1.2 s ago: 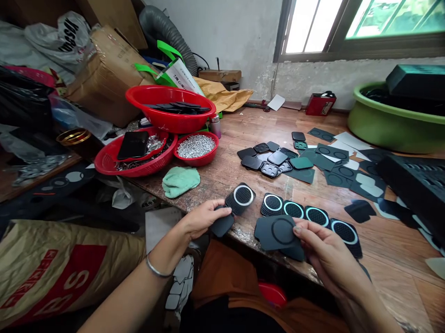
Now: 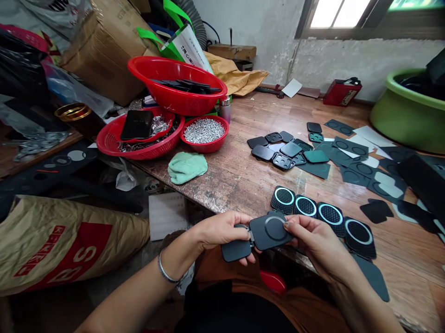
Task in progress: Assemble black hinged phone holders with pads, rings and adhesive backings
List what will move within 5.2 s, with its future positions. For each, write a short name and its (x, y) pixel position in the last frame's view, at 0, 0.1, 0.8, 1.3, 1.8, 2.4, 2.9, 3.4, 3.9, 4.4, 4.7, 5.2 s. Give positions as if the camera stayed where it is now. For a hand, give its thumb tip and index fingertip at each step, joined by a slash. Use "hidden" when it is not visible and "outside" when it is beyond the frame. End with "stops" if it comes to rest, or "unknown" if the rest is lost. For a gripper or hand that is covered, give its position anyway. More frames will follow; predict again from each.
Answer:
white backing sheet with dark border: hidden hidden hidden hidden hidden hidden hidden hidden hidden hidden (369, 159) (342, 171)
left hand: (256, 240)/(268, 237) (257, 240)/(268, 236) (262, 234)/(267, 235) (260, 237)/(266, 233) (262, 238)/(267, 237) unknown
right hand: (284, 222)/(286, 230) (283, 222)/(286, 229) (284, 224)/(289, 235) (285, 225)/(290, 236) (278, 215)/(279, 233) (300, 235)/(296, 253) (358, 228)/(352, 234) outside (373, 180)/(379, 183) (358, 168)/(370, 166) (355, 166)/(364, 169) (364, 186)/(359, 178)

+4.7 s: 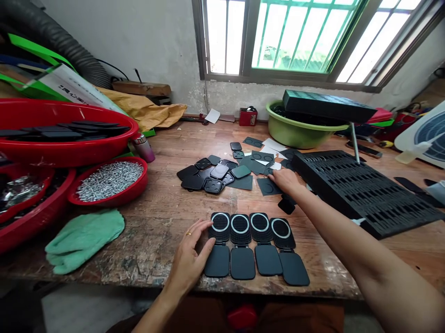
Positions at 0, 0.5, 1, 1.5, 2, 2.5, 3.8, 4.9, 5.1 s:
black hinged phone holder: (219, 244) (219, 244) (219, 244) (219, 244) (219, 244) (219, 244) (209, 303) stops
black pad with embossed ring: hidden (254, 194) (200, 256) (187, 273) (178, 306) (251, 234) (228, 280) (224, 282) (224, 282)
white backing sheet with dark border: (275, 168) (247, 194) (197, 241) (183, 257) (131, 244) (112, 241) stops
left hand: (211, 239)/(213, 224) (201, 230)/(216, 228) (200, 254)/(204, 239) (184, 252)/(194, 245) (127, 242)/(133, 231) (183, 253)/(180, 238) (208, 306)/(226, 267) stops
right hand: (269, 176)/(276, 175) (264, 201)/(261, 194) (220, 251)/(212, 237) (205, 257)/(198, 252) (204, 287)/(193, 287) (257, 241)/(267, 210) (233, 261)/(238, 267) (229, 262)/(236, 267) (229, 263)/(236, 266)

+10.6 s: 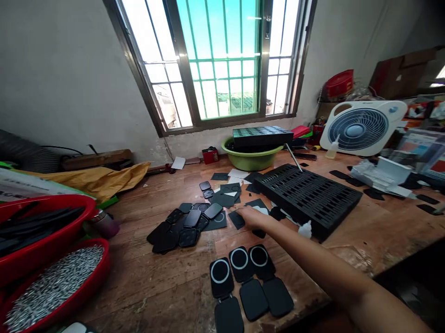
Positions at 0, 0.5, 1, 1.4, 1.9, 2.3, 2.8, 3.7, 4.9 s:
black hinged phone holder: (225, 296) (225, 296) (225, 296) (225, 296) (225, 296) (225, 296) (225, 296) (225, 296) (217, 306)
white backing sheet with dark border: (237, 219) (243, 218) (216, 247) (191, 304) outside (160, 315) (174, 311) (140, 325) (127, 332)
black pad with embossed ring: hidden hidden (216, 233) (199, 278) (197, 297) (196, 278) outside outside hidden
black pad with embossed ring: hidden hidden (225, 256) (205, 316) outside (178, 317) (192, 315) (211, 319) (243, 266)
right hand: (242, 226)/(241, 219) (232, 211)/(236, 208) (225, 233)/(228, 217) (207, 285)/(206, 278) (197, 282)/(205, 291) (204, 277)/(200, 274) (203, 305)/(196, 285) outside (247, 252)/(254, 253)

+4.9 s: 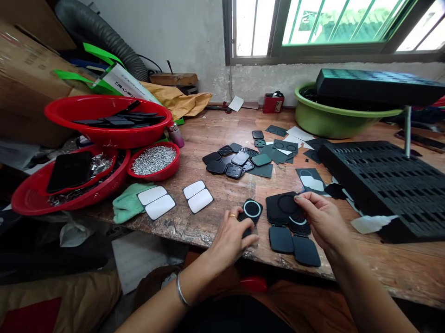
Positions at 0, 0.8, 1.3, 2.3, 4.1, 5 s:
black hinged phone holder: (246, 220) (236, 240) (234, 241) (235, 241) hidden hidden
black pad with embossed ring: hidden (201, 246) (200, 248) (203, 253) hidden (213, 227)
black pad with embossed ring: (283, 206) (254, 228) (253, 230) (250, 229) hidden hidden
left hand: (256, 240)/(254, 232) (240, 232)/(242, 220) stops
right hand: (294, 197)/(297, 203) (262, 217)/(269, 222) (259, 220)/(263, 223) (258, 220)/(263, 227) unknown

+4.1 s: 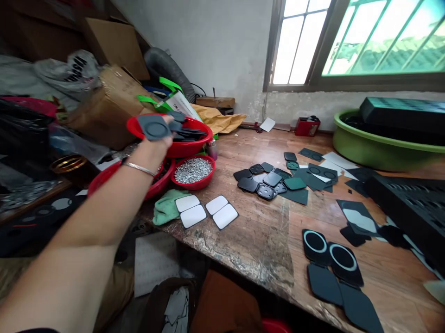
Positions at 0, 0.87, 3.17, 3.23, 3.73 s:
black pad with embossed ring: hidden (259, 248) (251, 263) stops

